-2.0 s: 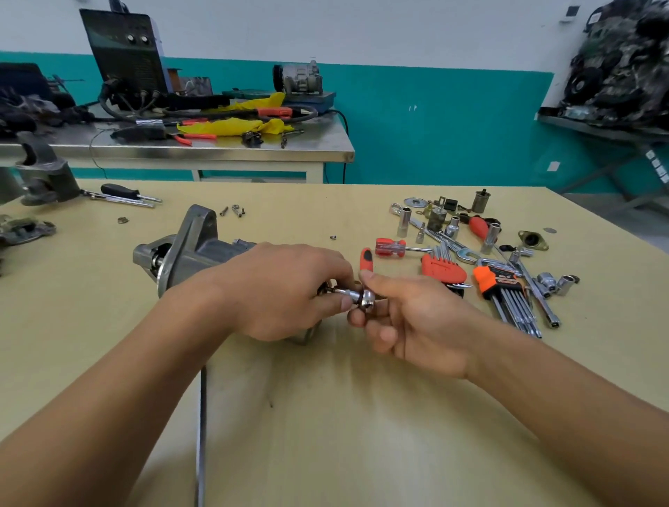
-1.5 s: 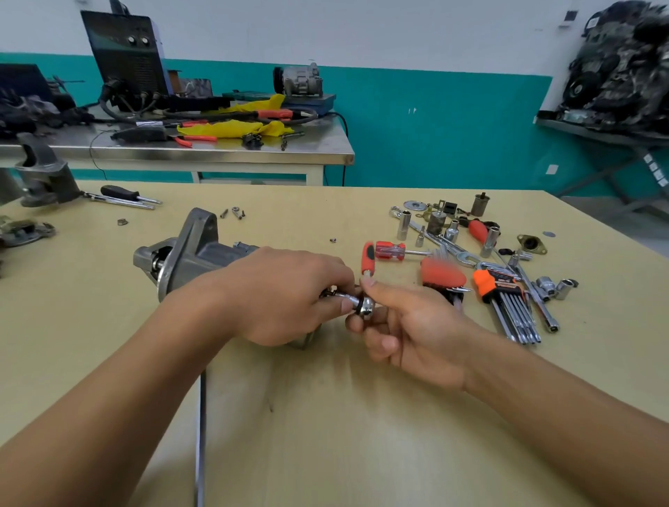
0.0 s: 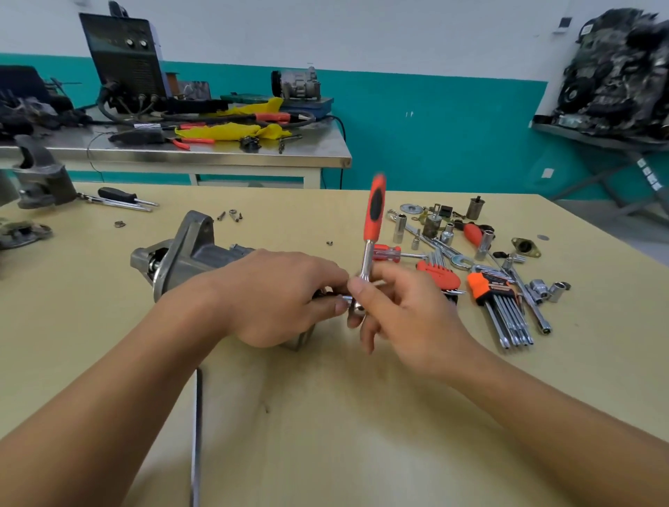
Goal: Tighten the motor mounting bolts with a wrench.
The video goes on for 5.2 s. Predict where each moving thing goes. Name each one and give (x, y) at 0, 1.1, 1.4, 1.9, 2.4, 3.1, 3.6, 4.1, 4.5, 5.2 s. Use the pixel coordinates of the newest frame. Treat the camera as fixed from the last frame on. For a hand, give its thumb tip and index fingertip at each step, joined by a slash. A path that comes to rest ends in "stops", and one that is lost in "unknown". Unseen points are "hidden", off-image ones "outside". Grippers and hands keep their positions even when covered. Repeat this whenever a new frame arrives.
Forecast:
red-handled ratchet wrench: (370, 243) (369, 244) (367, 243) (362, 270) (364, 266) (364, 259) (367, 250) (362, 279) (373, 251) (375, 256)
left hand: (355, 301)/(347, 314) (347, 304)/(340, 313) (349, 303)/(339, 319) (351, 304)/(344, 318) (349, 304)/(337, 319) (348, 305)/(337, 317) (348, 299)/(330, 319) (346, 304)/(325, 319) (347, 305)/(337, 317) (338, 315)/(344, 298)
right hand: (349, 280)/(346, 297) (346, 280)/(352, 294) (344, 284)/(352, 299) (340, 302)/(351, 305) (342, 294)/(349, 303) (345, 282)/(341, 310) (340, 288)/(343, 304) (336, 310)/(341, 311) (344, 284)/(344, 303) (349, 281)/(343, 303)

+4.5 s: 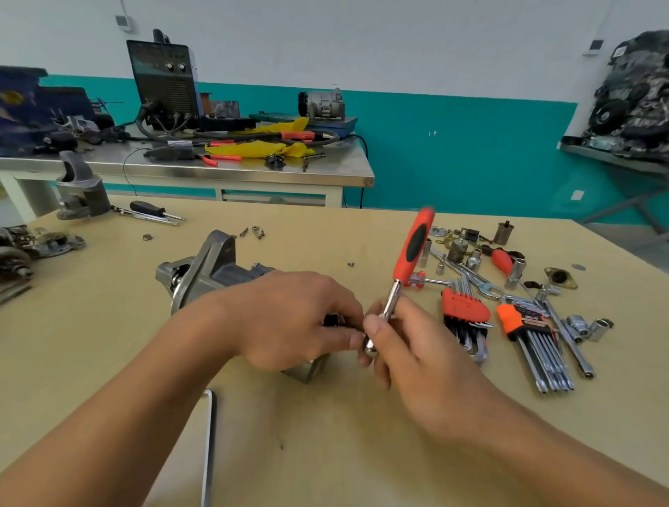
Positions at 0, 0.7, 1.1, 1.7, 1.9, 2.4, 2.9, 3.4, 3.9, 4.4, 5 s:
red-handled ratchet wrench: (399, 280) (401, 285) (397, 285) (396, 283) (375, 311) (378, 302) (386, 283) (387, 276) (383, 302) (390, 302) (370, 311)
left hand: (370, 336)/(359, 348) (361, 347)/(367, 328) (359, 342)/(363, 338) (363, 334)/(353, 340) (363, 338)/(350, 350) (363, 335)/(347, 346) (368, 335)/(349, 353) (366, 331)/(347, 344) (365, 335)/(342, 347) (360, 331)/(344, 345) (358, 333)/(347, 341)
right hand: (368, 314)/(367, 333) (374, 311)/(366, 333) (368, 311)/(365, 336) (365, 311)/(363, 327) (363, 312)/(350, 342) (364, 307)/(352, 342) (361, 306)/(359, 331) (355, 321)/(360, 334) (355, 342)/(361, 329) (355, 334)/(362, 331) (357, 312)/(346, 340)

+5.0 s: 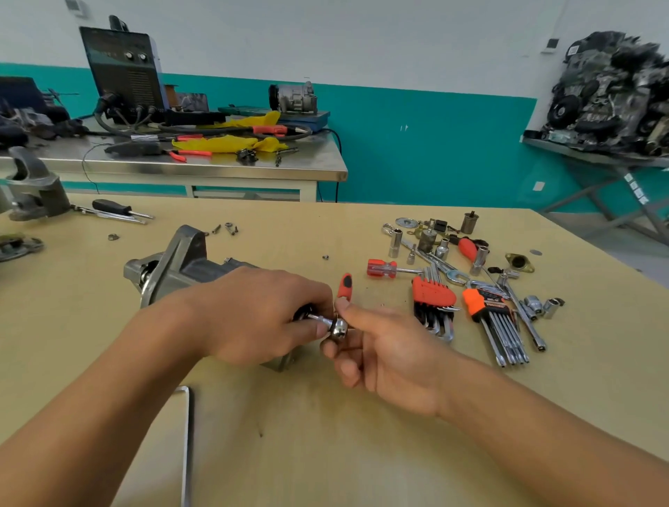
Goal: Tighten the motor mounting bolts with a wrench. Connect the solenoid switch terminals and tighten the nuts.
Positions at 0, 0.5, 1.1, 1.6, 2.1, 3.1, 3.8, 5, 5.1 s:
grey metal starter motor: (202, 273) (201, 272) (203, 272) (198, 267) (206, 284) (204, 295) (203, 296) (223, 193) (226, 219)
red-handled ratchet wrench: (343, 300) (356, 290) (363, 279) (361, 284) (352, 288) (348, 265) (354, 316) (436, 276) (430, 260)
left hand: (332, 321)/(322, 329) (336, 324)/(330, 335) (338, 323)/(324, 338) (321, 350)/(329, 299) (280, 383)/(303, 298) (279, 367)/(293, 296) (270, 349)/(290, 288) (212, 116)/(197, 133) (208, 138)/(209, 163)
right hand: (331, 302)/(321, 329) (334, 300)/(328, 325) (324, 319)/(331, 317) (324, 324)/(330, 318) (339, 295)/(333, 321) (335, 270)/(327, 313) (320, 289)/(347, 328) (373, 259)/(359, 280) (376, 277)/(362, 271)

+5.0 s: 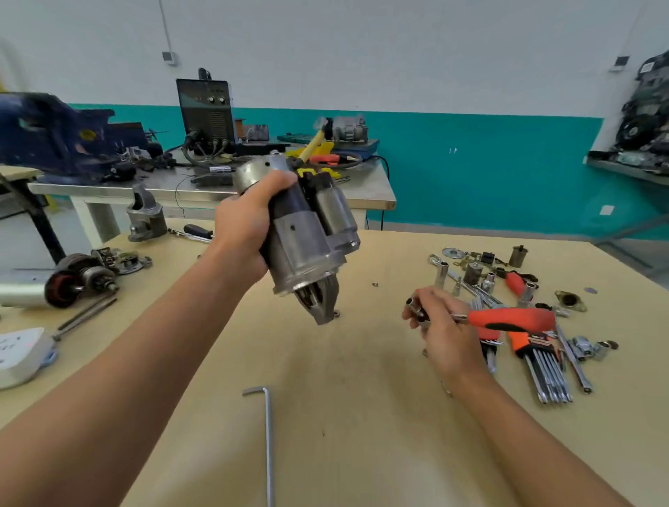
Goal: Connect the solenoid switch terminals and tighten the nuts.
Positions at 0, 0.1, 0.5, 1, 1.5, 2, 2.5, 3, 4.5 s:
grey metal starter motor: (301, 235) (302, 256) (280, 278) (278, 280) (280, 279) (284, 278) stops
red-handled ratchet wrench: (476, 318) (471, 303) (381, 316) (353, 300) (366, 304) stops
small hex nut: (337, 314) (337, 314) (337, 314) (337, 314) (341, 314) (339, 283) (337, 240) (343, 243) (326, 235)
left hand: (299, 180)/(284, 189) (295, 196)/(290, 211) (278, 235)/(270, 229) (303, 248)/(279, 219) (306, 257)/(279, 221) (285, 257)/(302, 229) (296, 252)/(308, 224) (290, 254)/(310, 223) (298, 264)/(272, 178)
right hand: (421, 293)/(407, 310) (422, 308)/(410, 303) (385, 321)/(384, 323) (371, 309)/(366, 304) (338, 314)/(333, 313) (348, 212)/(345, 209) (336, 232)/(331, 217) (336, 259)/(338, 228) (305, 295)/(316, 252)

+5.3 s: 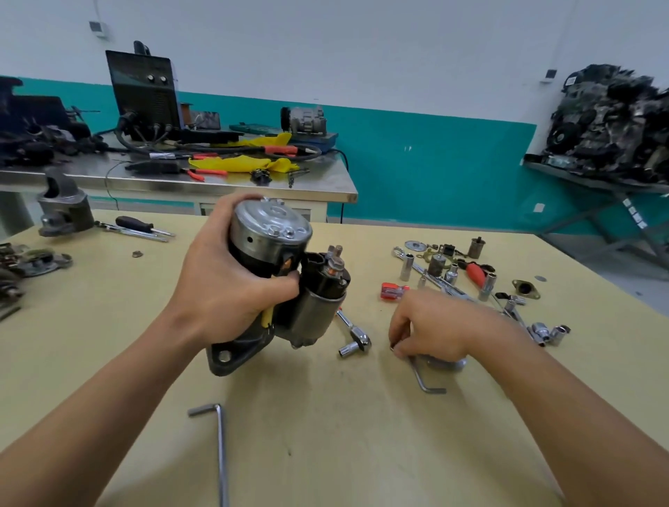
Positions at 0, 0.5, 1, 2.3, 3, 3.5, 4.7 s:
grey metal starter motor: (274, 287) (315, 315) stops
small hex nut: (334, 263) (363, 334) stops
small hex nut: (397, 350) (392, 326) (388, 306) (364, 315) stops
left hand: (295, 282)/(277, 198) (330, 336)/(331, 240) (328, 328)/(338, 244) stops
right hand: (394, 349)/(388, 345) (390, 332)/(375, 317) (402, 309)/(386, 311) (362, 304)/(376, 326) (411, 314)/(387, 332) (402, 311)/(369, 316) (396, 306)/(363, 306)

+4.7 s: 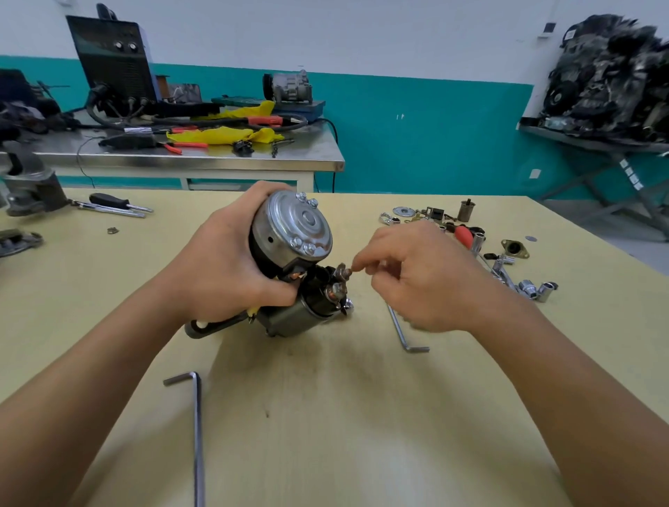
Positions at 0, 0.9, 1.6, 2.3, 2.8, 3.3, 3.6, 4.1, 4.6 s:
right hand: (374, 264)/(340, 266) (374, 265)/(339, 264) (348, 284)/(339, 275) (344, 275)/(332, 273) (337, 264)/(347, 286) (337, 259)/(361, 295) (379, 280)/(344, 275) (377, 283)/(356, 288) (341, 296)/(323, 281)

